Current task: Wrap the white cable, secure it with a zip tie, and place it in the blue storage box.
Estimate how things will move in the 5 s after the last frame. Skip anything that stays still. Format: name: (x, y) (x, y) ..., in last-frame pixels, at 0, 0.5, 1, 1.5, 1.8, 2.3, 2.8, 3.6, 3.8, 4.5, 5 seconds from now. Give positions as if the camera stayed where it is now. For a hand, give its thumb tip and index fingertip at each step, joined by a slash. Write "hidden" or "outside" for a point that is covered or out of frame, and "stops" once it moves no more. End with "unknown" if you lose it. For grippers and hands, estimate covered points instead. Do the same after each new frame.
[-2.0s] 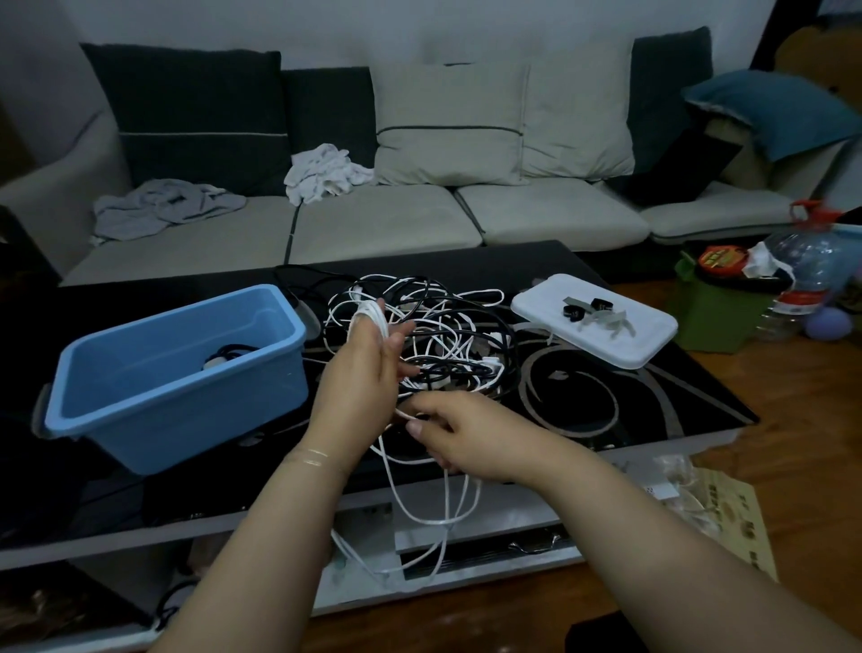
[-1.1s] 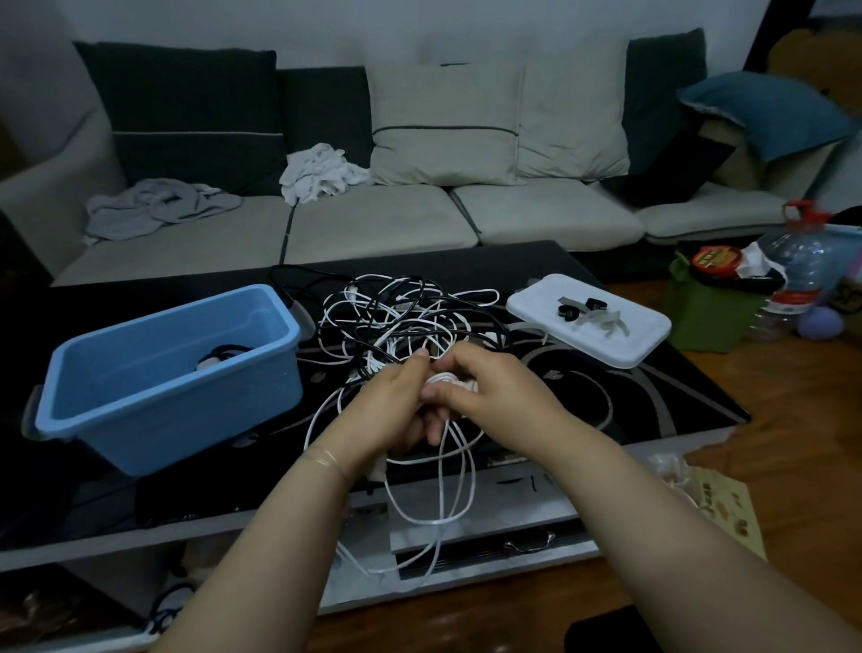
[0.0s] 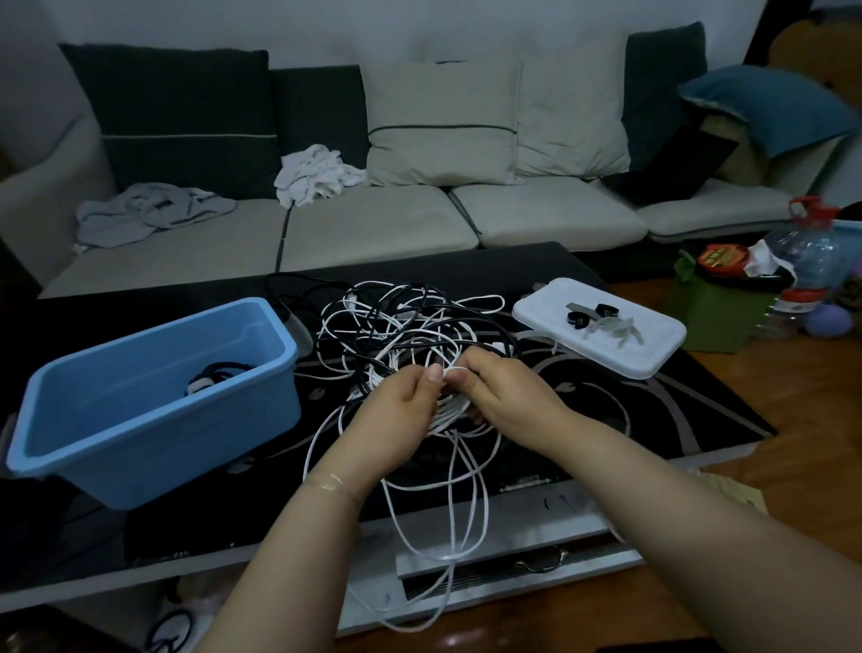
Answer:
white charging cable: (446, 404) (441, 383) (456, 394) (457, 408) (458, 395) (461, 414) (463, 408) (474, 440) (475, 433) (454, 424) (463, 428)
light gray cable tie: hidden (529, 315) (508, 314) (468, 394) (456, 396) (454, 445) (444, 441) (459, 389) (452, 382) (462, 372) (463, 373)
left hand: (445, 358)/(443, 399) (417, 346)/(427, 373) (431, 356)/(442, 387) (435, 366)/(450, 399) (431, 360)/(457, 410) (451, 381)/(454, 429) (449, 382)/(466, 406) (474, 419)/(480, 420) (476, 413)/(482, 409) (474, 416)/(455, 386) (446, 395)/(458, 400)
right hand: (439, 368)/(457, 385) (539, 333)/(517, 309) (513, 307)/(517, 314) (459, 383)/(451, 368) (453, 396)/(468, 389) (445, 420)/(451, 374) (442, 420)/(437, 383) (447, 386)/(449, 371) (450, 370)/(454, 343) (455, 369)/(461, 344) (447, 373)/(450, 338)

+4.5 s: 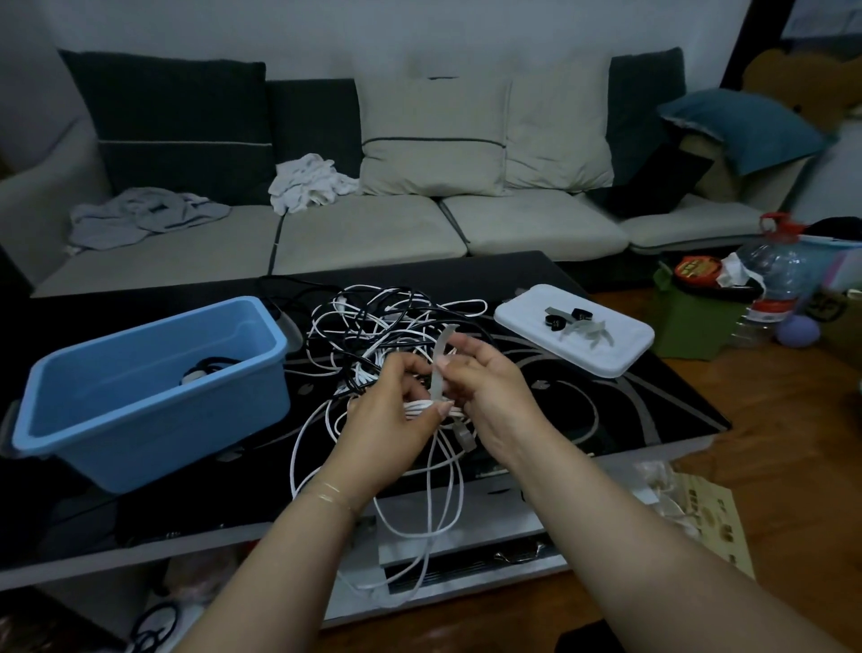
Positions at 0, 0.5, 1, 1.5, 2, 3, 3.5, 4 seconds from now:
light gray cable tie: (439, 364) (439, 363) (420, 355) (450, 376) (447, 404) (420, 382) (411, 365) (421, 378)
left hand: (449, 403)/(432, 376) (424, 384)/(435, 388) (423, 362)/(436, 365) (425, 353)/(443, 380) (439, 385)/(444, 378) (417, 399)/(412, 376) (421, 360)/(428, 373) (414, 356)/(428, 375)
right hand: (433, 361)/(439, 338) (424, 363)/(427, 331) (432, 356)/(435, 358) (442, 349)/(444, 355) (439, 357)/(446, 354) (426, 362)/(435, 385) (426, 364)/(429, 375) (423, 356)/(431, 370)

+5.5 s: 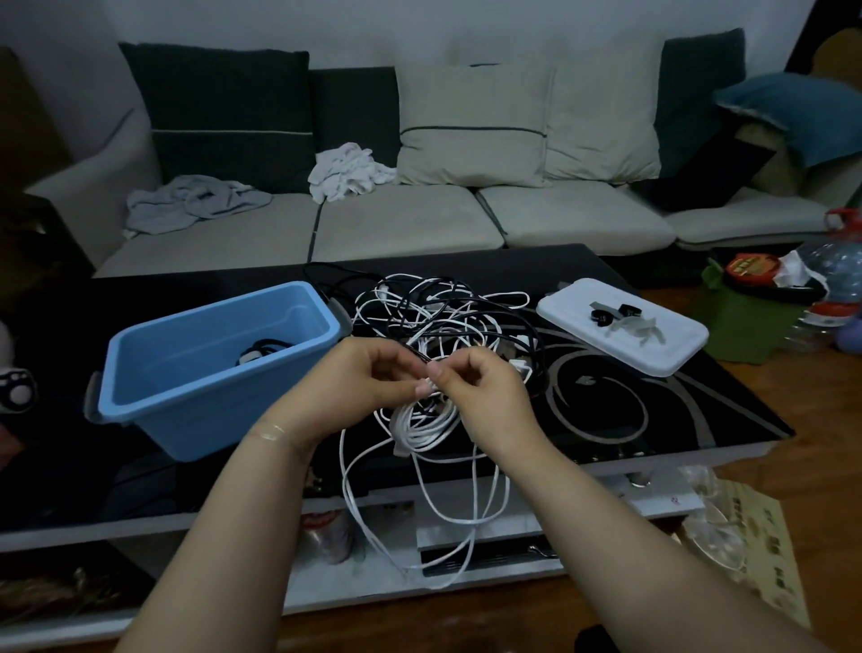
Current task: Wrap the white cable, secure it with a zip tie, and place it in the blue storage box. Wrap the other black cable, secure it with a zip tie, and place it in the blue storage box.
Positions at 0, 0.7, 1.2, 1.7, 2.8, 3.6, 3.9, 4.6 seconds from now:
white charging cable: (422, 421) (199, 330) (220, 345) (240, 358) stops
light gray cable tie: (428, 382) (173, 310) hidden hidden hidden hidden hidden hidden
black USB cable: (498, 347) (498, 347) (498, 347) (446, 358) (484, 367) (499, 368) (513, 375) (480, 381)
left hand: (433, 388)/(433, 373) (170, 316)/(180, 300) (242, 299)/(250, 296) (408, 348)/(407, 344) (433, 336)/(434, 334) (476, 389)/(512, 361) (446, 357)/(451, 322) (453, 369)/(453, 378)
right hand: (425, 365)/(435, 373) (444, 363)/(449, 369) (437, 387)/(440, 390) (458, 381)/(466, 360) (512, 336)/(490, 361) (549, 310)/(546, 303) (566, 337)/(551, 350) (506, 368)/(501, 344)

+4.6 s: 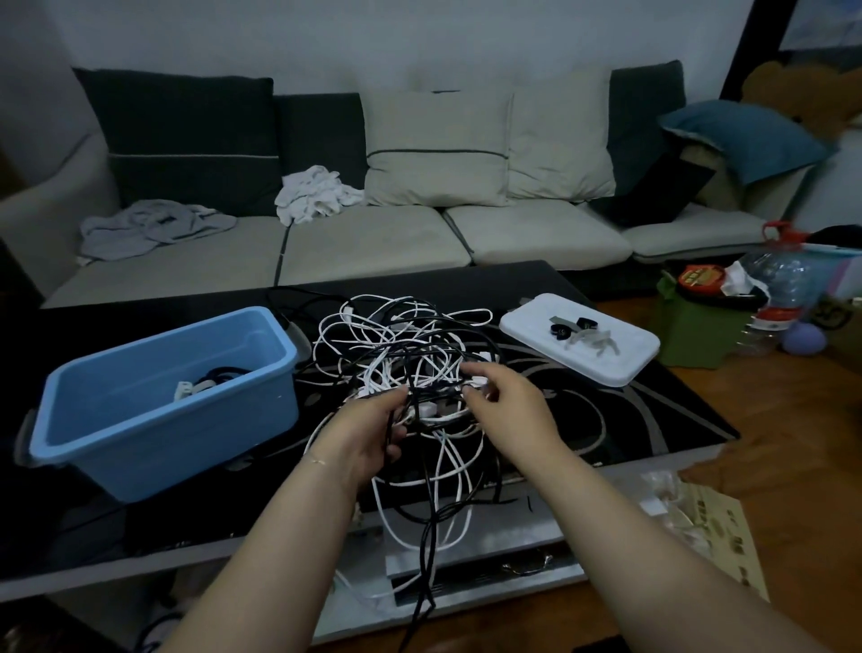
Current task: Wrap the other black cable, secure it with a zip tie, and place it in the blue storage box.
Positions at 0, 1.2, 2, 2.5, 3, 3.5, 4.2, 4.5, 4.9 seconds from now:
black USB cable: (431, 401) (466, 358) (463, 336) (481, 345) (476, 409) (457, 441) (427, 402) (424, 402) (432, 362)
left hand: (411, 390)/(410, 399) (379, 378)/(385, 372) (384, 418)/(355, 404) (436, 362)/(459, 375) (405, 366)/(402, 374) (453, 455)/(459, 439) (357, 430)/(348, 396) (365, 394)/(365, 383) (402, 342)/(423, 374)
right hand: (462, 385)/(457, 362) (552, 317)/(529, 325) (586, 295)/(551, 299) (513, 316)/(517, 344) (482, 422)/(513, 472) (441, 391)/(448, 415) (495, 349)/(519, 395) (410, 482)/(422, 488) (445, 369)/(438, 378)

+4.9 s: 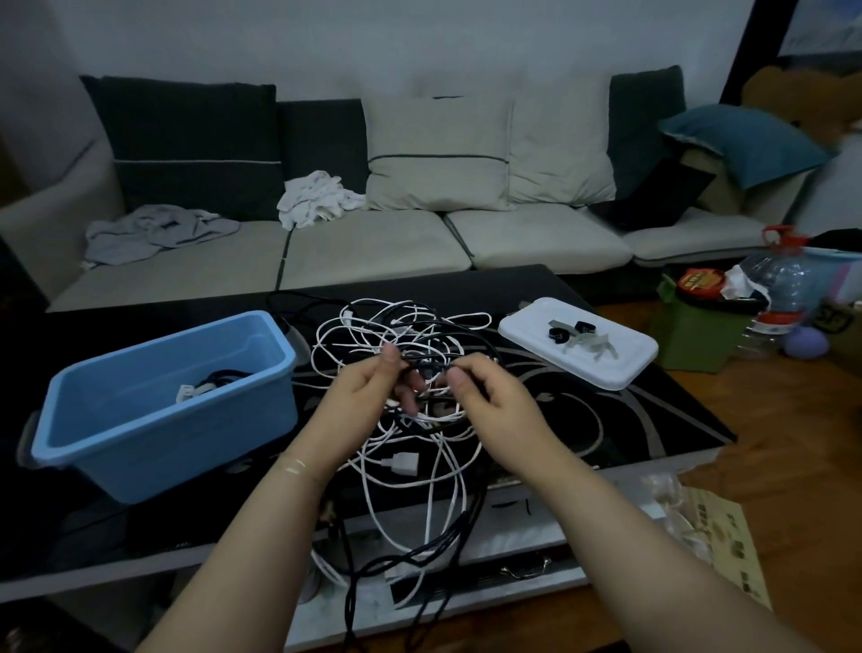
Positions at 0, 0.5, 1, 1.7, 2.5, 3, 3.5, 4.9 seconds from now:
black USB cable: (428, 366) (411, 339) (381, 396) (404, 366) (433, 414) (421, 399) (368, 391) (411, 386)
left hand: (399, 346)/(420, 378) (364, 326)/(367, 362) (351, 315)/(383, 336) (413, 362)/(421, 327) (442, 372)/(458, 422) (410, 345)/(461, 353) (360, 328)/(390, 328) (392, 344)/(417, 359)
right hand: (442, 373)/(435, 382) (485, 344)/(472, 372) (436, 401)/(450, 431) (437, 450)/(431, 452) (453, 375)/(463, 395) (457, 369)/(458, 388) (431, 468)/(398, 425) (487, 382)/(475, 371)

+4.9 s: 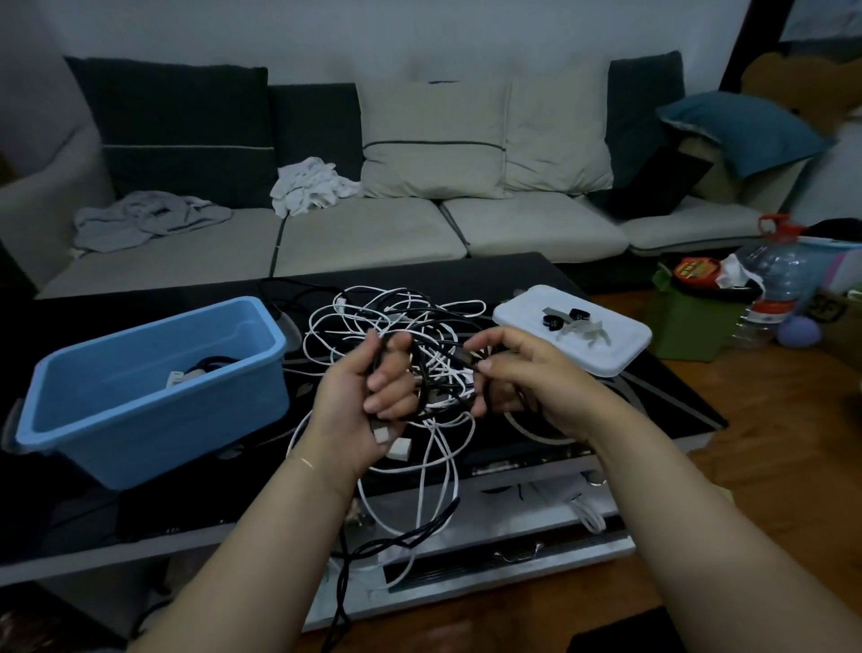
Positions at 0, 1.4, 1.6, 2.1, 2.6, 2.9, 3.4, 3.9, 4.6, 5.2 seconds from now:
black USB cable: (401, 370) (383, 359) (403, 367) (396, 361) (396, 356) (412, 353) (433, 398) (424, 381) (348, 357) (402, 347)
left hand: (382, 328)/(407, 343) (362, 319)/(403, 328) (389, 325)/(427, 342) (391, 311)/(432, 302) (405, 329)/(397, 295) (442, 366)/(422, 300) (463, 414)/(425, 422) (443, 382)/(443, 414) (323, 303)/(334, 323) (400, 326)/(411, 361)
right hand: (478, 366)/(465, 355) (459, 347)/(458, 326) (445, 347)/(434, 343) (416, 418)/(408, 392) (422, 444)/(397, 404) (426, 447)/(439, 449) (457, 435)/(470, 422) (453, 375)/(441, 355) (476, 381)/(490, 412) (438, 354)/(432, 349)

